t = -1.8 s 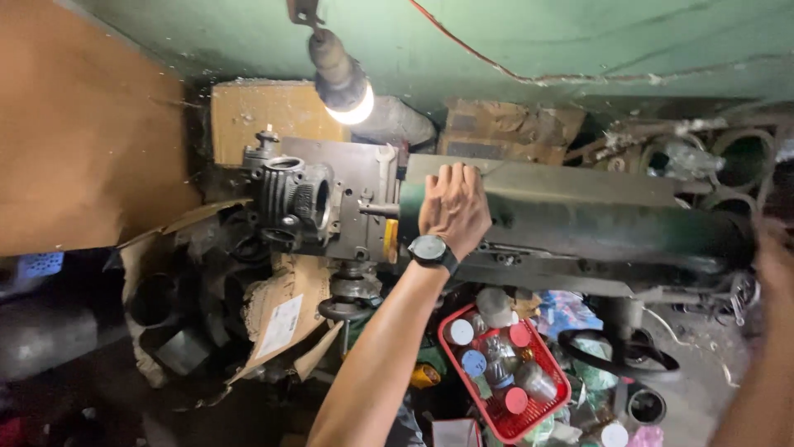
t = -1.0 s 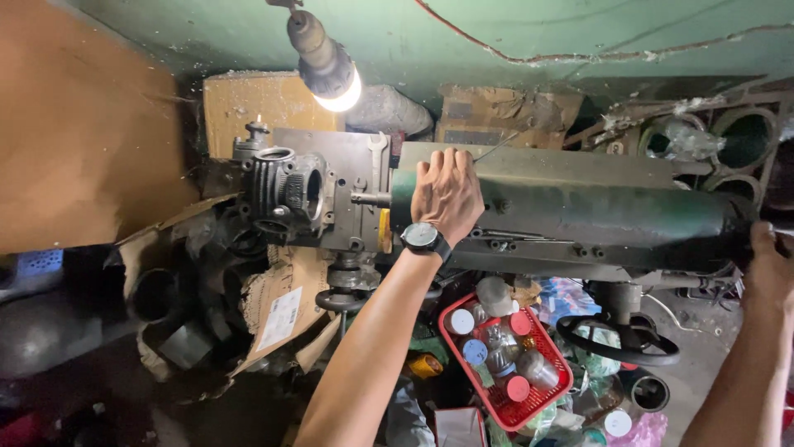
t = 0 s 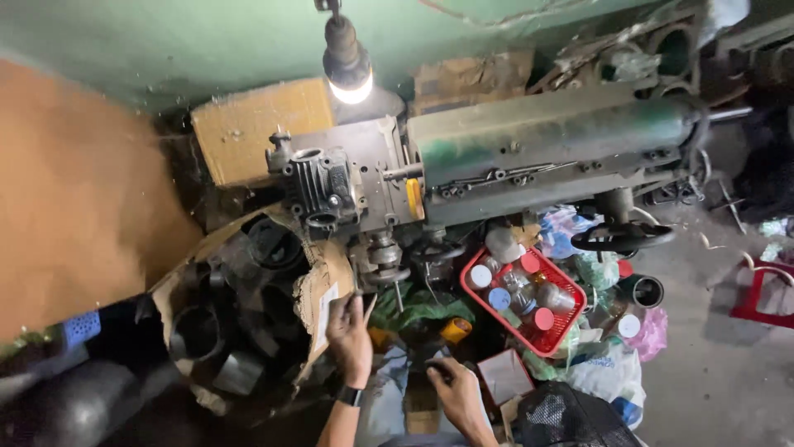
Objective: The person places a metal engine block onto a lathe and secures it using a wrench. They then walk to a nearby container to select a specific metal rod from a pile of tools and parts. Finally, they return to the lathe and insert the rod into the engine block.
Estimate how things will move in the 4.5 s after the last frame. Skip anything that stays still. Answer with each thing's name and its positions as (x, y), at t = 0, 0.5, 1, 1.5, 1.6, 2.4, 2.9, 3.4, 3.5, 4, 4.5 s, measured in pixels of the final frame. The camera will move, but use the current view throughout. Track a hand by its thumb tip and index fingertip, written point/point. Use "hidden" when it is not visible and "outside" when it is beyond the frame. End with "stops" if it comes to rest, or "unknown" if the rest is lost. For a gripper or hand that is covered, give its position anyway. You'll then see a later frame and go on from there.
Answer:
left hand: (357, 297)/(362, 291) (268, 228)/(265, 222) unknown
right hand: (435, 368)/(436, 359) (454, 417)/(458, 407) outside outside outside outside outside outside outside outside outside

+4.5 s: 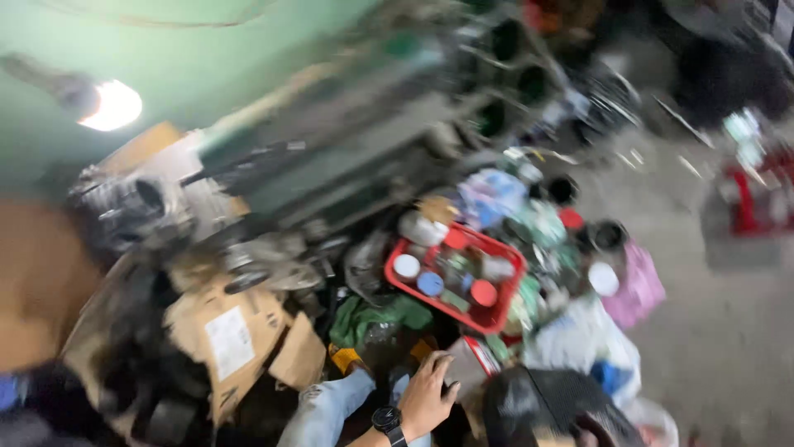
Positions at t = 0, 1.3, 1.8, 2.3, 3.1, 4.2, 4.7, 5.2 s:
large black handwheel: hidden (412, 111) (382, 25) (377, 41) outside stops
yellow cylindrical tool: hidden (99, 6) (99, 6) (99, 6) (99, 6) (99, 6) (108, 17) outside
left hand: (457, 386)/(452, 356) (252, 66)/(236, 29) (254, 56)/(254, 14) (269, 64)/(255, 31) (297, 80)/(290, 47) (237, 132)/(224, 126) (238, 95)/(224, 97) (200, 78)/(179, 55)
right hand: (564, 394)/(567, 384) (434, 153)/(434, 143) (467, 92)/(465, 96) (484, 94)/(484, 102) (520, 125)/(519, 128) outside (303, 92)/(299, 86) (229, 100)/(203, 72)

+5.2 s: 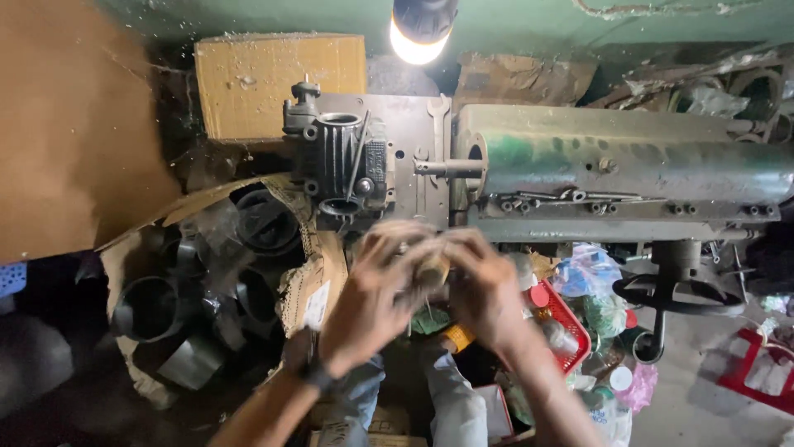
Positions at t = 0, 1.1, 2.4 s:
yellow cylindrical tool: (429, 271) (445, 142) (466, 172)
left hand: (446, 285)/(438, 244) (459, 168)/(454, 129) (450, 204)/(463, 167)
right hand: (438, 287)/(435, 247) (455, 174)/(446, 150) (512, 317)/(500, 325)

